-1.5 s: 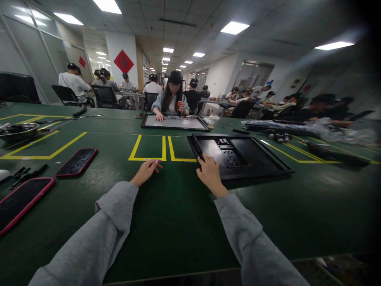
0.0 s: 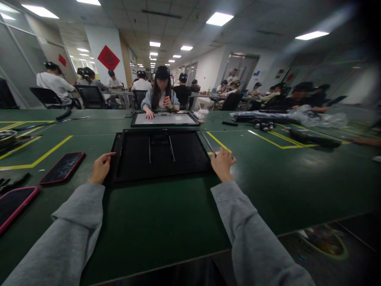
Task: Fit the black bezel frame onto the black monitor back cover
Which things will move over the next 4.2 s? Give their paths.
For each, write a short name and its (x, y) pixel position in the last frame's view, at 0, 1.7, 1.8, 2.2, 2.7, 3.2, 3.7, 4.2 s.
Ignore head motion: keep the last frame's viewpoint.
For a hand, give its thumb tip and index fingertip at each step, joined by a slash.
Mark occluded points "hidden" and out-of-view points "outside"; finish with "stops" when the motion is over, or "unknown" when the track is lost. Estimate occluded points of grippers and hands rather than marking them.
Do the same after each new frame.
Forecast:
black bezel frame: (162, 155) (158, 135) (158, 135) (157, 132) (158, 132) (158, 142) (159, 137) (159, 141)
left hand: (111, 158)/(114, 154) (100, 153)/(90, 143) (101, 153)/(93, 144) (98, 152)/(88, 142) (97, 152)/(87, 143) (106, 153)/(100, 149) (100, 152)/(92, 146) (107, 154)/(104, 154)
right hand: (215, 154)/(220, 149) (212, 147)/(213, 143) (211, 147)/(212, 144) (216, 146)/(216, 142) (216, 146)/(217, 142) (210, 149)/(210, 149) (214, 147)/(214, 143) (211, 147)/(211, 146)

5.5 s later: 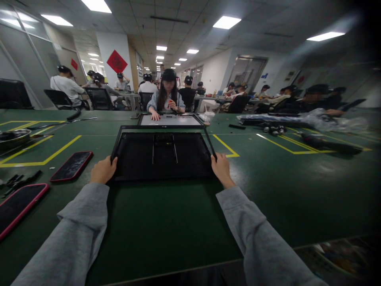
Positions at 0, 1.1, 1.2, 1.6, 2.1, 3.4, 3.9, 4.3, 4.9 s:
left hand: (117, 159)/(112, 160) (125, 160)/(123, 157) (124, 159)/(122, 156) (122, 158)/(120, 155) stops
right hand: (213, 156)/(213, 155) (219, 159)/(219, 159) (220, 158)/(219, 158) (220, 158)/(220, 157) (218, 159)/(218, 158) (214, 158)/(213, 155) stops

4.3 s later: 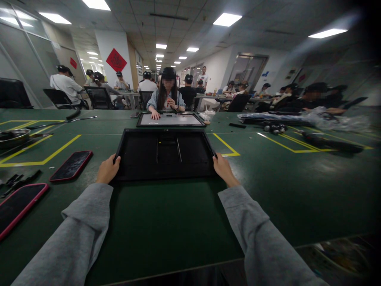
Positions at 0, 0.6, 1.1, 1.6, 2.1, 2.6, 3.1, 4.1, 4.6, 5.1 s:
black bezel frame: (166, 154) (167, 154) (166, 154) (166, 154) (165, 138) (165, 143) (167, 154) stops
left hand: (120, 157)/(117, 155) (121, 158)/(119, 156) (120, 158)/(118, 156) (119, 158)/(118, 155) (110, 151)/(106, 141) (116, 153)/(113, 145) (120, 158)/(118, 155) stops
right hand: (214, 157)/(214, 154) (215, 157)/(215, 154) (215, 157)/(215, 154) (215, 157)/(214, 154) (224, 149)/(226, 141) (221, 151)/(220, 145) (215, 157)/(215, 154) stops

